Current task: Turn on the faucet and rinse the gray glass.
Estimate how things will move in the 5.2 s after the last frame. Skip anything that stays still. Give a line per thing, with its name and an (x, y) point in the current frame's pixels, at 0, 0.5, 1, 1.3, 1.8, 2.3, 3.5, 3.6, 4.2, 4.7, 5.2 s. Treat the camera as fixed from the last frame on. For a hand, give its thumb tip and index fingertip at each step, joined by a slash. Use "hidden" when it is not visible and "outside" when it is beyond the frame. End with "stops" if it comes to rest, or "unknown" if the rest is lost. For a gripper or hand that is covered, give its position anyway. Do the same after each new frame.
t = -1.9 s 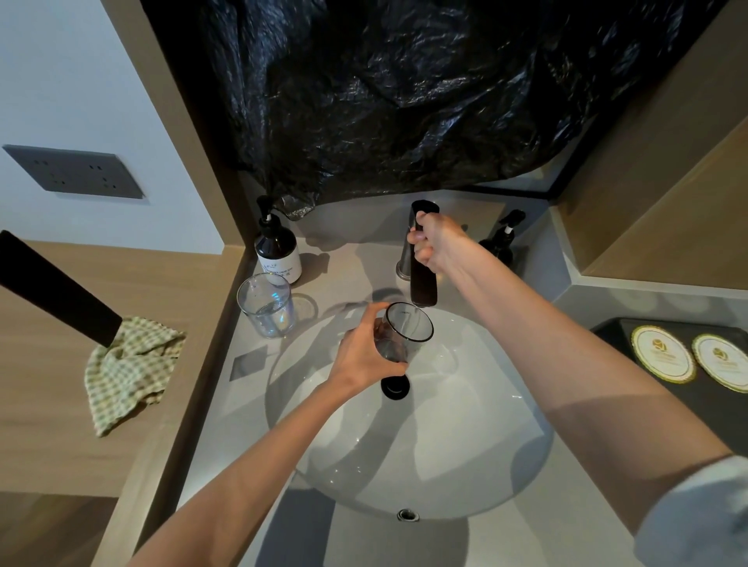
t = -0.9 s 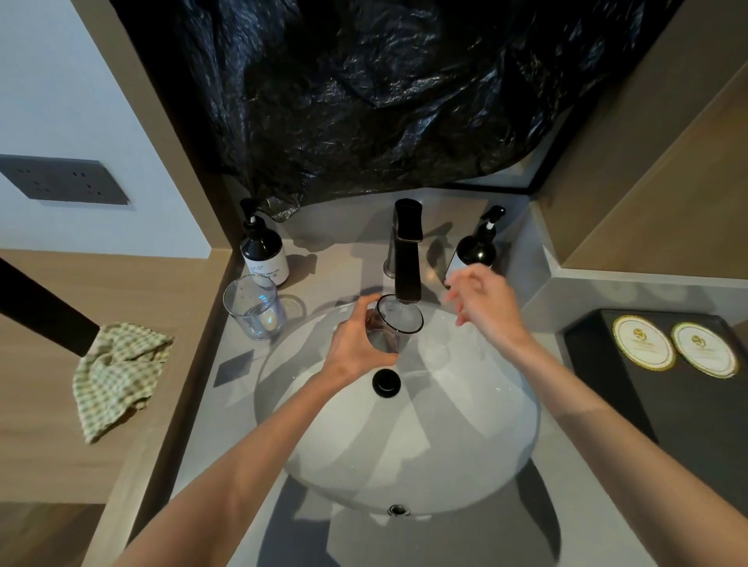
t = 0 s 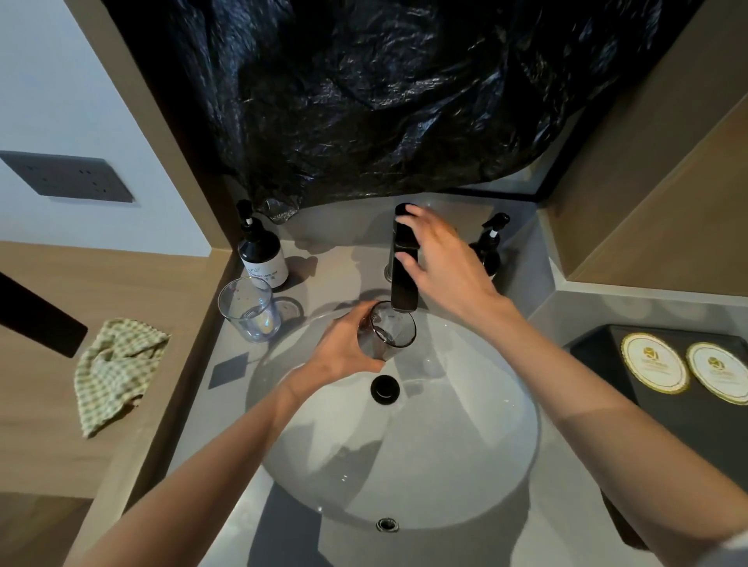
left hand: (385, 362)/(382, 302) (393, 356)/(388, 300) (390, 364)/(382, 307) (388, 368)/(381, 309) (390, 363)/(380, 305) (391, 357)/(383, 299) (373, 363)/(379, 305) (378, 355)/(379, 313) (360, 300)/(376, 316) (368, 304)/(378, 312) (361, 296)/(380, 312)
right hand: (400, 250)/(402, 218) (389, 220)/(405, 245) (400, 242)/(406, 214) (447, 306)/(445, 285) (407, 234)/(392, 207) (415, 267)/(402, 246) (391, 355)/(385, 344) (391, 359)/(390, 353) (378, 363)/(359, 338) (371, 354)/(360, 346) (373, 356)/(356, 336)

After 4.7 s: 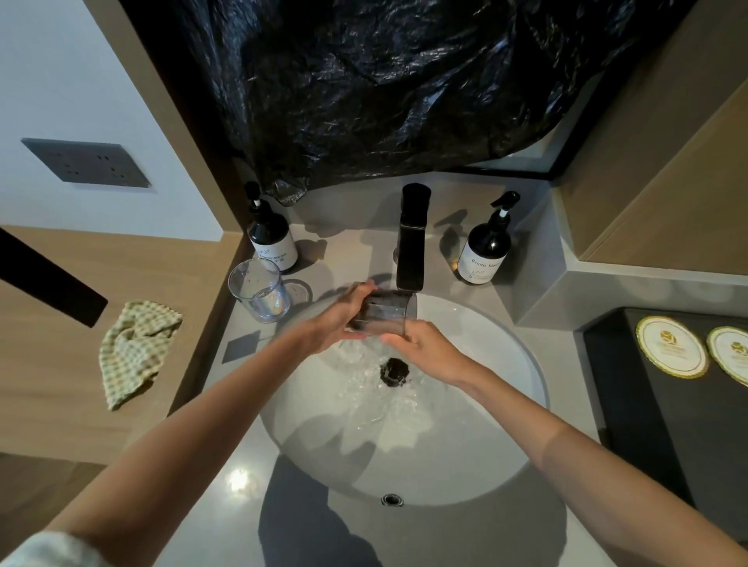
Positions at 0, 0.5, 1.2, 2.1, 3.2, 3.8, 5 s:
gray drinking glass: (385, 313) (385, 313) (381, 316) (387, 310) (422, 325) (413, 330) (409, 336)
left hand: (375, 285)/(385, 294) (368, 277)/(387, 294) (365, 279)/(369, 304) (376, 281)/(380, 280) (421, 299)/(433, 299) (410, 302)/(421, 315) (414, 299)/(425, 303)
right hand: (377, 334)/(366, 327) (379, 337)/(363, 317) (373, 348)/(370, 324) (372, 339)/(368, 320) (427, 311)/(410, 311) (416, 313)/(408, 329) (424, 290)/(422, 328)

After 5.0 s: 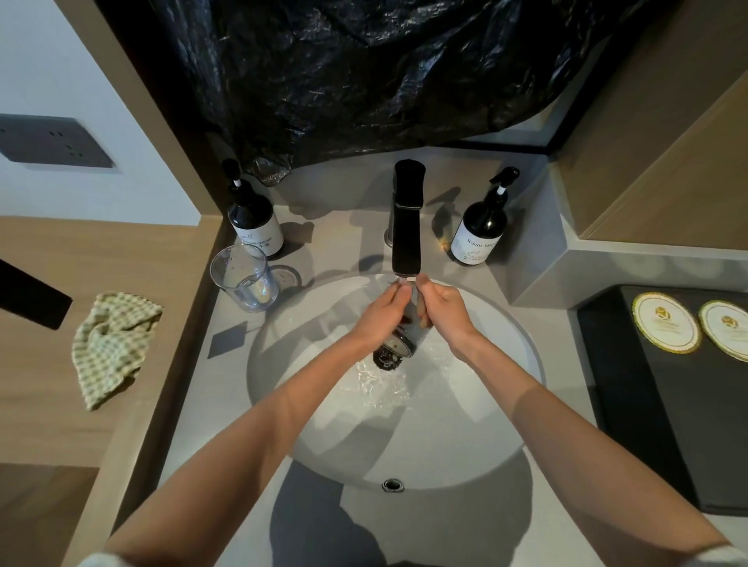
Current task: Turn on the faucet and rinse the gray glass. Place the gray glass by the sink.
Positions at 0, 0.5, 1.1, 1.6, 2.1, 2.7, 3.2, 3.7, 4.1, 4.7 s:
gray drinking glass: (406, 321) (409, 310) (422, 311) (415, 311) (406, 307) (390, 309) (378, 309) (368, 309) (363, 316) (386, 343)
left hand: (409, 282)/(420, 287) (407, 300)/(405, 281) (395, 267)/(424, 285) (398, 290)/(398, 278) (406, 281)/(400, 276) (388, 284)/(384, 287) (372, 282)/(368, 285) (362, 280)/(356, 282) (358, 288)/(344, 282) (393, 341)/(379, 301)
right hand: (419, 273)/(419, 313) (436, 273)/(419, 297) (439, 292)/(417, 295) (427, 283)/(406, 294) (414, 278)/(397, 294) (412, 275)/(394, 300) (425, 228)/(421, 182) (423, 255)/(396, 206) (417, 302)/(414, 299) (377, 387)/(389, 326)

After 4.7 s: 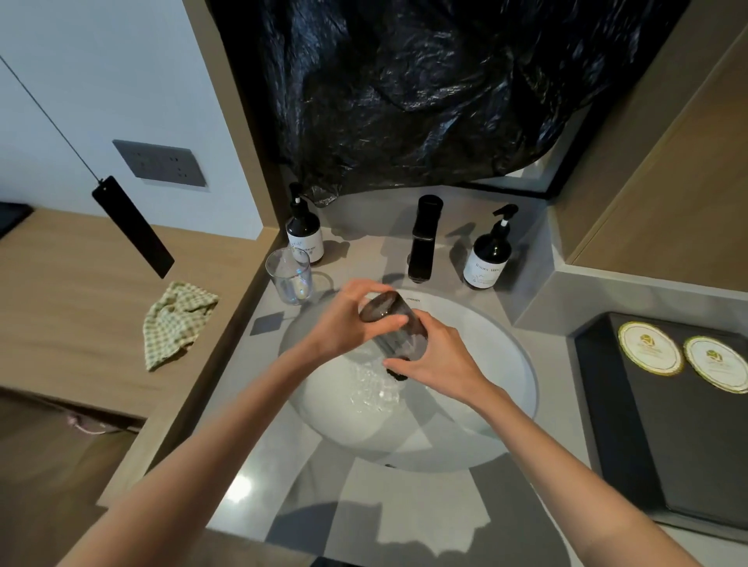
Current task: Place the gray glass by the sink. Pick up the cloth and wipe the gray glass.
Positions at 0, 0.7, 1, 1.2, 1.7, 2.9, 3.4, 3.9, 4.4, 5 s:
gray drinking glass: (395, 326) (409, 339) (353, 323) (301, 325) (240, 328) (239, 318) (239, 318) (239, 318) (243, 321) (248, 325)
green checkered cloth: (178, 320) (178, 320) (178, 320) (178, 320) (178, 320) (177, 316) (151, 342) (192, 375) (313, 387) (268, 440)
left hand: (400, 323)/(393, 292) (389, 332)/(396, 315) (316, 338)/(314, 319) (251, 344)/(257, 330) (165, 326)/(175, 317) (161, 356)/(159, 343) (70, 326)/(70, 323) (90, 322)/(107, 323) (228, 322)/(238, 326) (238, 405)/(223, 383)
right hand: (383, 360)/(399, 316) (402, 370)/(416, 320) (343, 344)/(353, 291) (292, 342)/(308, 286) (225, 350)/(252, 301) (154, 337)/(154, 326) (109, 355)/(118, 313) (192, 346)/(169, 355) (303, 361)/(300, 363) (245, 355)/(276, 307)

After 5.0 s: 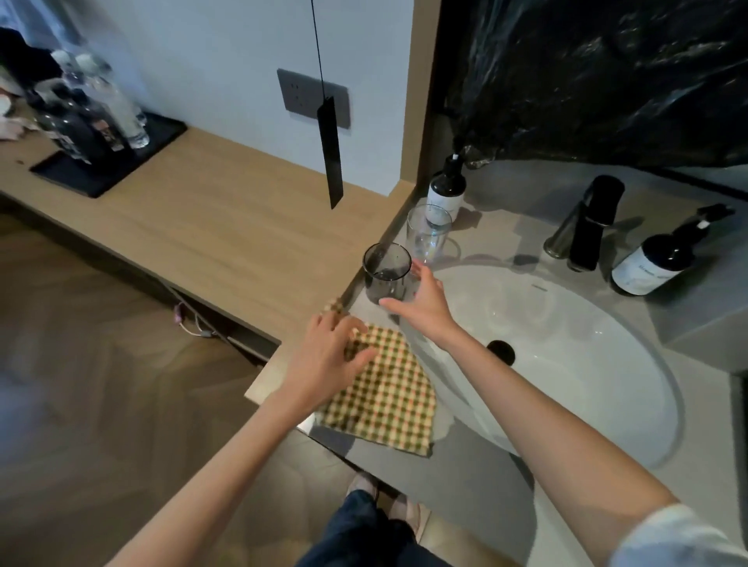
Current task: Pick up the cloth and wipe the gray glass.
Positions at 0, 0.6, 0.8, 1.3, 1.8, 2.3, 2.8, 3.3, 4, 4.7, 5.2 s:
gray drinking glass: (387, 274) (474, 266) (545, 277) (550, 342) (568, 307) (553, 289) (546, 297) (565, 296) (587, 299) (580, 280) (587, 294)
green checkered cloth: (380, 386) (384, 350) (397, 327) (424, 312) (478, 275) (484, 299) (484, 313) (495, 303) (548, 248) (526, 266) (546, 247)
left hand: (374, 346)/(361, 322) (381, 334)/(382, 328) (389, 296)/(399, 296) (426, 281)/(422, 280) (475, 235)/(474, 241) (542, 240)/(565, 285) (511, 227)/(541, 290) (552, 242)/(565, 279) (552, 254)/(575, 233) (560, 209)/(581, 234) (576, 263)/(569, 236)
right hand: (379, 301)/(411, 262) (446, 289)/(486, 248) (519, 305)/(568, 247) (564, 358)/(555, 309) (551, 325)/(566, 300) (529, 303)/(559, 268) (519, 331)/(550, 272) (562, 285)/(546, 286) (589, 256)/(573, 266) (570, 247)/(580, 274) (600, 249)/(566, 271)

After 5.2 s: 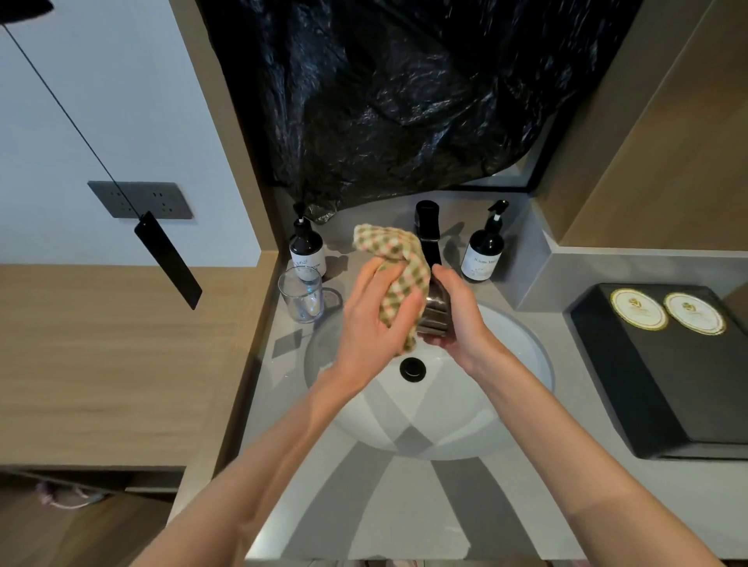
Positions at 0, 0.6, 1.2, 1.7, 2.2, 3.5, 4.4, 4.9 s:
gray drinking glass: (434, 306) (414, 293) (405, 274) (396, 265) (382, 267) (396, 275) (390, 276) (394, 263)
green checkered cloth: (397, 275) (386, 310) (379, 293) (375, 297) (353, 287) (371, 281) (357, 315) (360, 304)
left hand: (414, 288)/(403, 266) (388, 256)/(380, 290) (362, 260)/(387, 255) (350, 263)/(355, 251) (356, 254)/(364, 252) (366, 250)/(383, 247) (355, 279)/(381, 282) (361, 284)/(369, 278)
right hand: (430, 267)/(414, 292) (405, 273)/(411, 274) (429, 259)/(421, 261) (416, 273)/(412, 265) (375, 297)/(395, 262) (381, 304)/(412, 284) (370, 307)/(399, 236) (372, 276)/(399, 243)

